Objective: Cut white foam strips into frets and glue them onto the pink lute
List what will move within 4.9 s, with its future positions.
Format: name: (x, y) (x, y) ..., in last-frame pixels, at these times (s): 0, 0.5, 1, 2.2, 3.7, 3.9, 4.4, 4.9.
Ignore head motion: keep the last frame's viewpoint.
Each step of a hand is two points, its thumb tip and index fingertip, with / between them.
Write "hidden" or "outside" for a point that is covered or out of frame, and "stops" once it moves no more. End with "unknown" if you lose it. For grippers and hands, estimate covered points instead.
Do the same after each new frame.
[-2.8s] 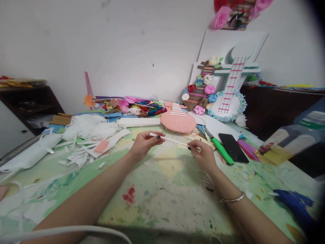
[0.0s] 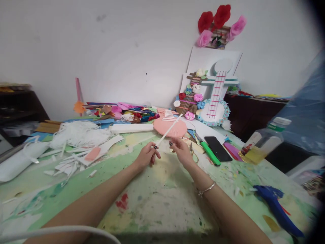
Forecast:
long white foam strip: (169, 131) (167, 145) (166, 144) (164, 143) (175, 144) (176, 147) (170, 144) (170, 147)
left hand: (158, 148)/(157, 148) (166, 156)/(163, 158) (165, 155)/(162, 158) (164, 153)/(161, 154) (168, 168)/(169, 164) (167, 172)/(170, 165) (169, 165)/(167, 165) (170, 167)/(170, 167)
right hand: (172, 143)/(171, 139) (164, 145)/(162, 146) unknown

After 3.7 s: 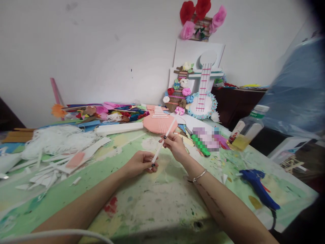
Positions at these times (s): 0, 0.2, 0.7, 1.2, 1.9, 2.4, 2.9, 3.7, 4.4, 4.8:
long white foam strip: (164, 140) (164, 142) (159, 140) (158, 143) (153, 146) (149, 146) (143, 141) (132, 133) (128, 133) (127, 132)
gold-handled scissors: (180, 146) (180, 146) (180, 146) (180, 146) (180, 146) (180, 146) (181, 144) (159, 150) (156, 150) (155, 151)
left hand: (158, 165)/(159, 161) (157, 169)/(160, 162) (158, 162)/(157, 162) (158, 164)/(160, 164) (156, 156)/(155, 157) (154, 154)/(150, 151) (148, 147)/(147, 145) (140, 140)/(138, 139) stops
right hand: (163, 137)/(163, 138) (165, 135)/(165, 137) (159, 142)/(157, 138) (157, 144)/(154, 142) (161, 141)/(156, 139) (180, 150)/(182, 147) (179, 150)/(184, 143) (151, 156)/(159, 153) (150, 161)/(158, 153) (148, 162)/(156, 154)

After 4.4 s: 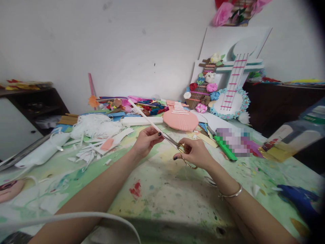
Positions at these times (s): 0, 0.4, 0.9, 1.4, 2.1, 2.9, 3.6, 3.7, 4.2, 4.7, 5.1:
right hand: (173, 156)/(180, 149) (171, 156)/(178, 150) (172, 153)/(182, 155) (171, 156)/(179, 152) (169, 158)/(177, 152) (169, 158)/(177, 153) (168, 156)/(180, 157) (168, 156)/(181, 157) (171, 154)/(175, 158) (171, 153)/(174, 157) (175, 148)/(174, 155)

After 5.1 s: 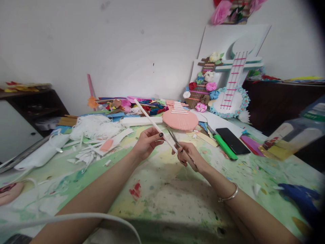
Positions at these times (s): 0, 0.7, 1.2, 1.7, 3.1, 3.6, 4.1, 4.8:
long white foam strip: (155, 126) (151, 124) (164, 137) (164, 144) (133, 118) (86, 104) (86, 99) (183, 137)
gold-handled scissors: (180, 147) (197, 134) (186, 143) (178, 146) (199, 133) (232, 129) (252, 128) (188, 138)
left hand: (163, 135)/(161, 134) (159, 130)/(156, 128) (172, 143)/(169, 142) (177, 147)/(177, 148) (146, 128)/(135, 125) (113, 122)/(99, 124) (117, 117)/(104, 120) (184, 167)/(181, 159)
right hand: (175, 148)/(174, 155) (187, 136)/(189, 138) (175, 147)/(178, 144) (173, 153)/(172, 145) (201, 128)/(189, 131) (234, 123)/(223, 122) (255, 123)/(245, 121) (179, 142)/(178, 132)

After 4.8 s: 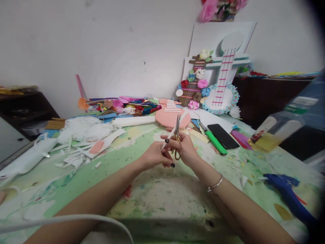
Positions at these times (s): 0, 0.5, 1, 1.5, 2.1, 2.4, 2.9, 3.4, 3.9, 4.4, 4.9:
long white foam strip: (172, 134) (192, 128) (192, 129) (192, 129) (191, 130) (192, 129) (178, 140) (164, 140) (149, 128) (138, 123) (134, 121)
gold-handled scissors: (177, 136) (209, 125) (207, 125) (205, 126) (205, 125) (206, 125) (189, 131) (180, 134) (177, 140) (173, 144) (171, 143)
left hand: (173, 164)/(171, 156) (165, 147)/(164, 146) (159, 139)/(154, 143) (153, 143)/(148, 140) (142, 129)/(141, 137) (114, 122)/(117, 114) (150, 129)/(149, 126) (166, 146)/(165, 147) (159, 136)/(156, 137) (147, 126)/(145, 127) (145, 126)/(143, 126)
right hand: (167, 139)/(167, 130) (200, 122)/(203, 120) (198, 123)/(202, 121) (196, 124)/(199, 122) (197, 124)/(198, 122) (197, 124)/(199, 122) (181, 131)/(181, 128) (170, 140)/(173, 133) (170, 145)/(172, 136) (166, 149)/(169, 144) (164, 150)/(171, 143)

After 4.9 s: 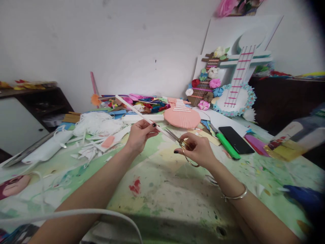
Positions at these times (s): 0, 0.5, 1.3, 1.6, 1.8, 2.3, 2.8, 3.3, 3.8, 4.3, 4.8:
long white foam strip: (146, 119) (149, 121) (146, 119) (141, 123) (152, 145) (179, 161) (150, 119) (140, 115) stops
gold-handled scissors: (182, 143) (179, 145) (182, 142) (190, 137) (190, 138) (198, 132) (188, 141) (177, 147) stops
left hand: (157, 124)/(154, 124) (159, 126)/(157, 128) (159, 126)/(156, 126) (164, 130)/(163, 127) (174, 144)/(173, 139) (185, 156)/(182, 156) (153, 121)/(152, 119) (140, 114)/(137, 111) stops
right hand: (175, 150)/(181, 143) (173, 154)/(179, 146) (174, 148)/(183, 143) (183, 134)/(185, 140) (182, 138)/(185, 138) (187, 135)/(193, 133) (178, 143)/(180, 145) (169, 158)/(177, 150) (171, 153)/(180, 149) stops

